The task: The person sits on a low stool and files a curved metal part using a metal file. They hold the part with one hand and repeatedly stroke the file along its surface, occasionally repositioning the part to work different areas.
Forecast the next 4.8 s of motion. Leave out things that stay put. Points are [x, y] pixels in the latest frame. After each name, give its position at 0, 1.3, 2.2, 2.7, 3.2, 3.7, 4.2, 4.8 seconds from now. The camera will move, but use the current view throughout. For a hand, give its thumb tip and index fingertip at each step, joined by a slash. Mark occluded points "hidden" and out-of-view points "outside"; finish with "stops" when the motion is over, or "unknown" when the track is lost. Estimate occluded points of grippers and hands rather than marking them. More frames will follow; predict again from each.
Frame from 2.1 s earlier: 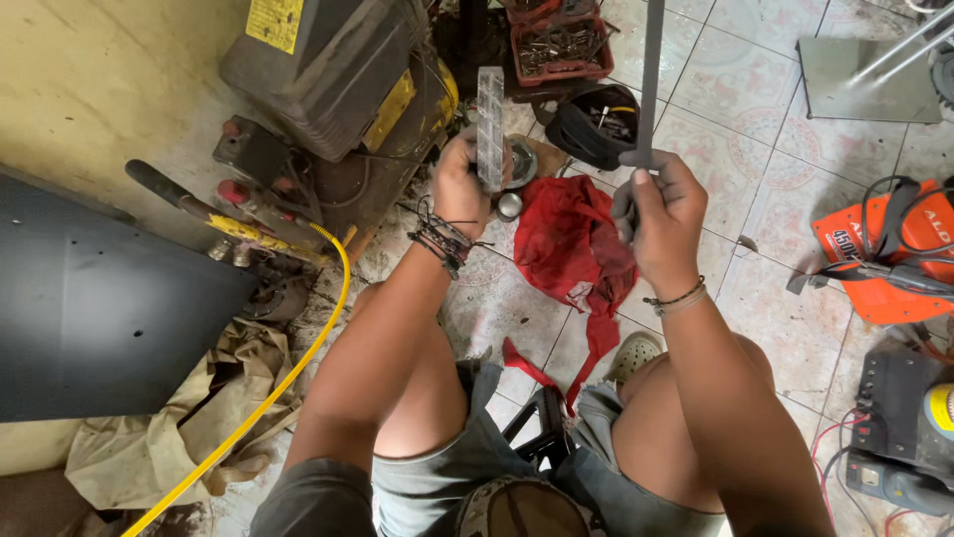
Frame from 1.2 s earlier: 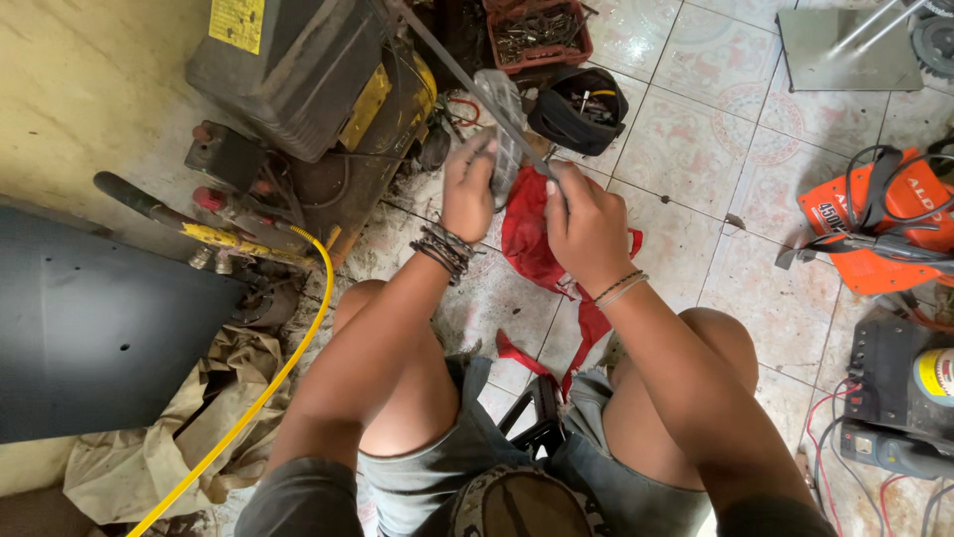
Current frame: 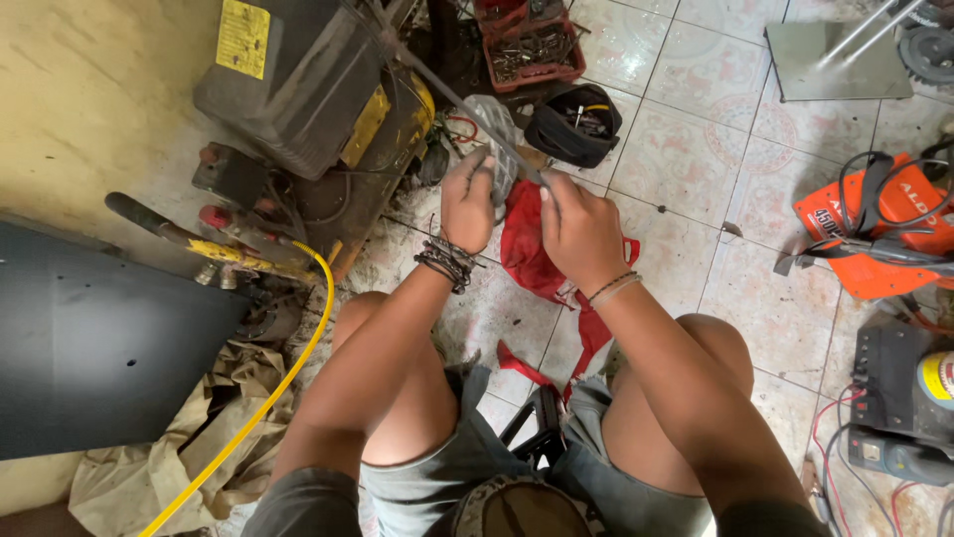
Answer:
curved metal brake shoe: [499, 146] [429, 133] [511, 158] [509, 153] [498, 146] [471, 146] [493, 146] [492, 151]
long flat metal file blade: [468, 113] [573, 67] [480, 92] [481, 97] [475, 100] [460, 105] [573, 63] [471, 96]
left hand: [490, 168]/[502, 177] [430, 148]/[447, 166] [502, 184]/[499, 204] [503, 179]/[508, 197] [491, 172]/[503, 175] [448, 166]/[473, 154] [481, 172]/[479, 203] [478, 184]/[480, 203]
right hand: [546, 200]/[541, 187] [581, 178]/[568, 170] [553, 196]/[542, 187] [555, 197]/[547, 186] [553, 195]/[544, 182] [544, 200]/[535, 190] [597, 175]/[580, 164] [554, 201]/[544, 189]

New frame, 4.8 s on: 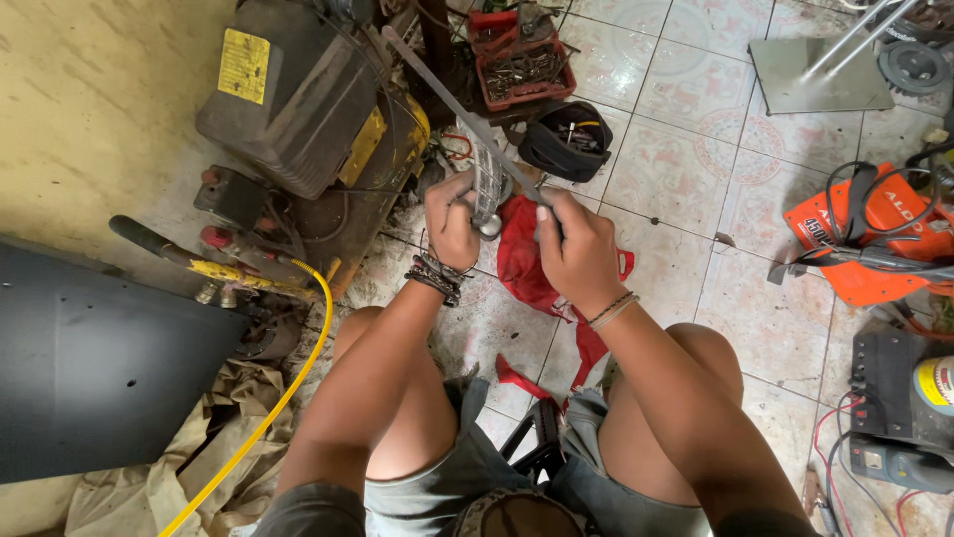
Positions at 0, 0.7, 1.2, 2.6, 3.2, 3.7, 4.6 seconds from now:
curved metal brake shoe: [486, 170] [499, 178] [508, 176] [550, 167] [559, 174] [568, 156] [542, 160]
long flat metal file blade: [465, 119] [481, 119] [484, 108] [534, 106] [552, 116] [557, 94] [556, 100]
left hand: [474, 201]/[476, 220] [488, 205]/[488, 230] [510, 194]/[504, 211] [540, 192]/[534, 214] [545, 193]/[539, 217] [551, 173]/[545, 204] [525, 179]/[537, 192]
right hand: [547, 216]/[537, 206] [549, 215]/[540, 202] [555, 207]/[543, 197] [583, 188]/[574, 182] [599, 189]/[590, 189] [612, 182]/[595, 182] [612, 174]/[597, 174]

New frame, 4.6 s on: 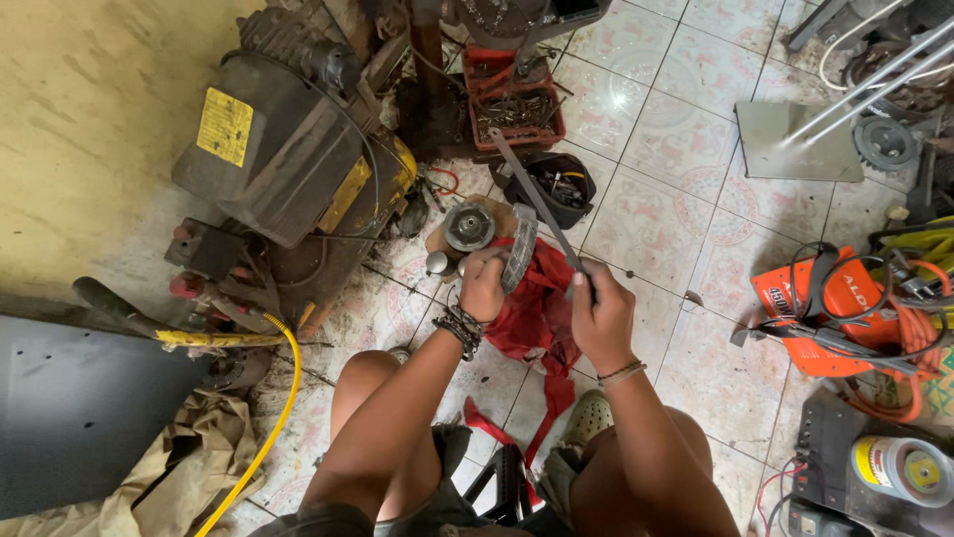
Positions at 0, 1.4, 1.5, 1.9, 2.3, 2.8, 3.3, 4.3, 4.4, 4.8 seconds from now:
curved metal brake shoe: [522, 248] [520, 253] [519, 253] [503, 252] [489, 253] [508, 257] [505, 260] [492, 257] stops
long flat metal file blade: [538, 203] [493, 224] [517, 203] [568, 188] [604, 168] [525, 193] [464, 243] [450, 249] stops
left hand: [504, 264]/[514, 278] [518, 281]/[516, 286] [519, 283]/[516, 285] [513, 275]/[516, 266] [494, 274]/[496, 248] [502, 278]/[508, 257] [504, 280]/[505, 269] [497, 282]/[489, 269] [484, 276]/[475, 263] [483, 276]/[480, 266]
right hand: [585, 283]/[571, 279] [557, 289]/[548, 285] [561, 288]/[551, 282] [561, 286]/[548, 276] [575, 276]/[556, 267] [567, 286]/[556, 276] [545, 312]/[538, 305] stops

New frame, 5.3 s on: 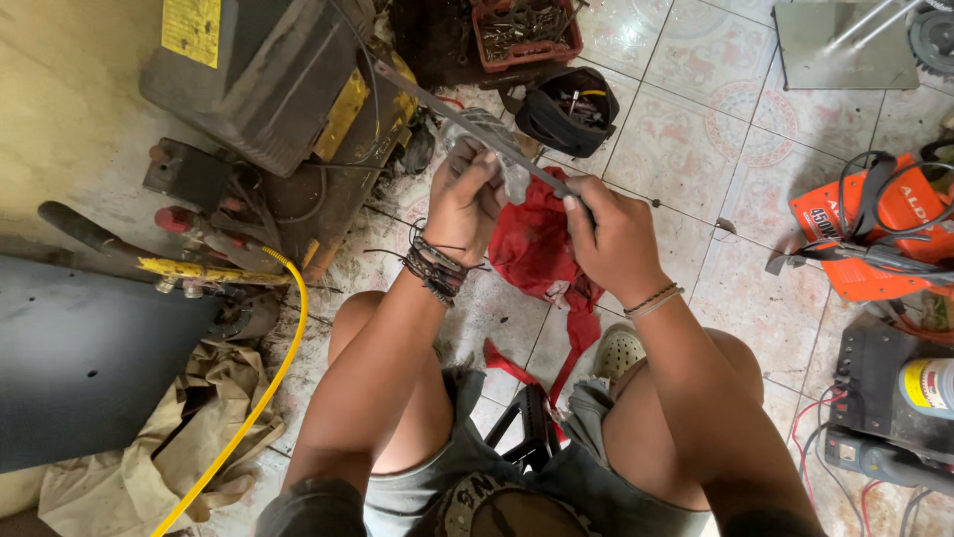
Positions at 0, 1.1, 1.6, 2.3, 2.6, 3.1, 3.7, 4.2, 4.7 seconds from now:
curved metal brake shoe: [496, 146] [516, 153] [520, 155] [517, 151] [514, 150] [498, 142] [489, 142] [487, 146] [503, 152]
long flat metal file blade: [474, 130] [481, 127] [482, 129] [482, 133] [480, 135] [483, 131] [497, 110] [462, 95] [467, 98]
left hand: [498, 166]/[493, 160] [526, 173]/[518, 166] [526, 179]/[523, 173] [524, 178]/[515, 169] [518, 177]/[514, 165] [492, 175]/[496, 155] [491, 164]/[492, 141] [490, 172]/[489, 146] [513, 184]/[513, 162]
right hand: [574, 205]/[562, 203] [571, 205]/[560, 205] [572, 203]/[562, 207] [577, 208]/[566, 210] [577, 208]/[567, 212] [582, 207]/[570, 212] [588, 206]/[575, 206] [563, 225]/[542, 184] [566, 224]/[533, 181]

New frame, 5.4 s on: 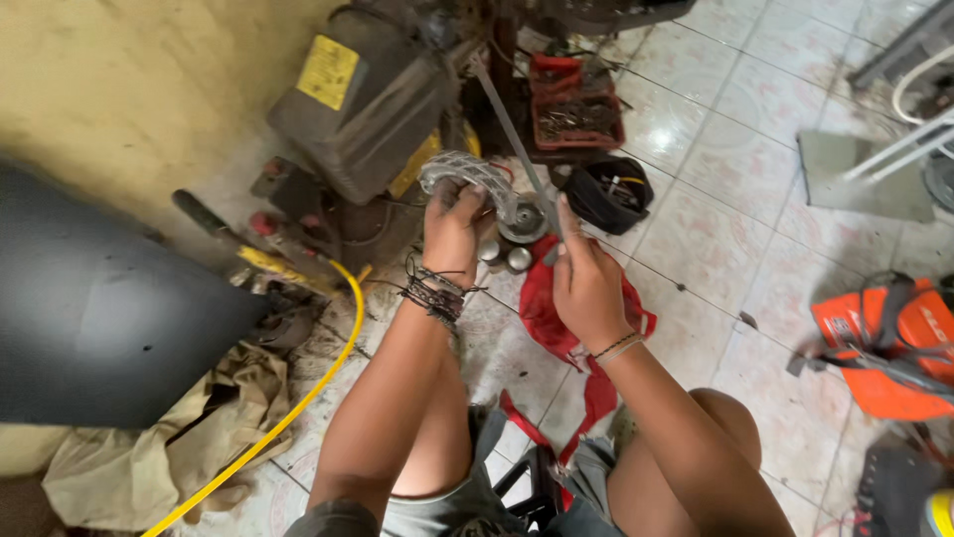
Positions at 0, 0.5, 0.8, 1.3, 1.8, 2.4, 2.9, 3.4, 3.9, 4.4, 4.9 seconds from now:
curved metal brake shoe: [474, 172] [594, 220] [621, 232] [631, 208] [546, 193] [553, 198] [550, 186] [563, 198] [521, 181] [522, 192] [544, 186]
long flat metal file blade: [513, 137] [665, 174] [697, 167] [701, 134] [592, 121] [536, 165] [529, 166] [522, 169] [530, 195] [676, 136] [564, 134]
left hand: [484, 197]/[479, 196] [603, 245]/[598, 233] [640, 252]/[638, 244] [640, 228]/[644, 218] [531, 178]/[554, 175] [543, 191]/[562, 183] [539, 200]/[551, 180] [551, 216]/[558, 201] [540, 207]/[540, 205] [521, 208]/[525, 212] [538, 195]/[541, 194]
right hand: [570, 259]/[562, 209] [672, 283]/[692, 230] [684, 278]/[714, 231] [680, 238]/[707, 197] [616, 226]/[617, 185] [605, 256]/[590, 222] [617, 253]/[596, 220] [615, 257]/[594, 222] [624, 267]/[602, 240] [634, 249]/[656, 200] [586, 264]/[586, 215]

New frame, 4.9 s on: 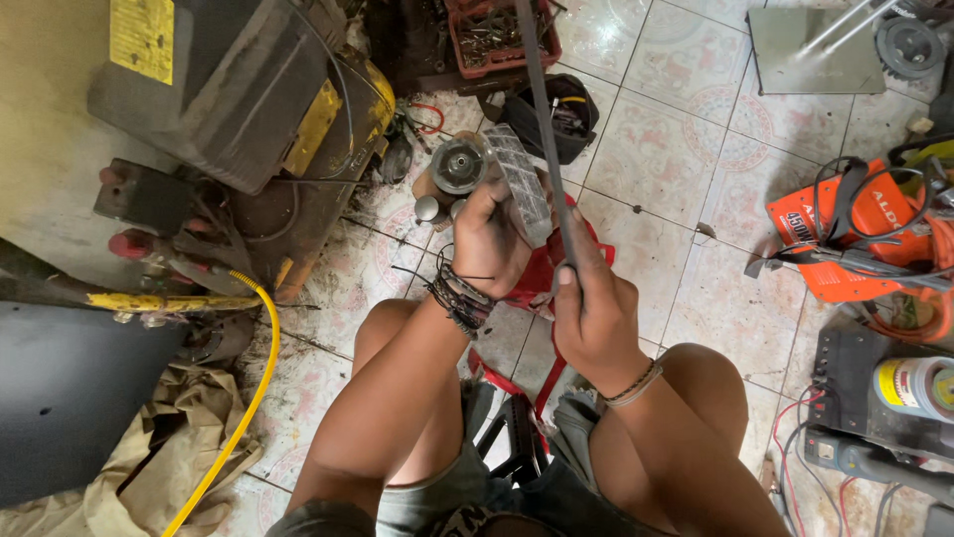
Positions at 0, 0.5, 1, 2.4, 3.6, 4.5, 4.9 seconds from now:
long flat metal file blade: [543, 122] [523, 115] [517, 115] [517, 121] [513, 127] [507, 134] [504, 141]
left hand: [513, 193]/[516, 192] [521, 184]/[536, 191] [524, 194]/[537, 197] [551, 222]/[528, 211] [540, 213]/[526, 202] [539, 212]/[515, 202] [528, 206]/[517, 196]
right hand: [573, 281]/[572, 224] [573, 288]/[565, 241] [571, 290]/[556, 236] [567, 292]/[558, 234] [555, 287]/[549, 232] [551, 281]/[541, 229] [551, 285]/[541, 234]

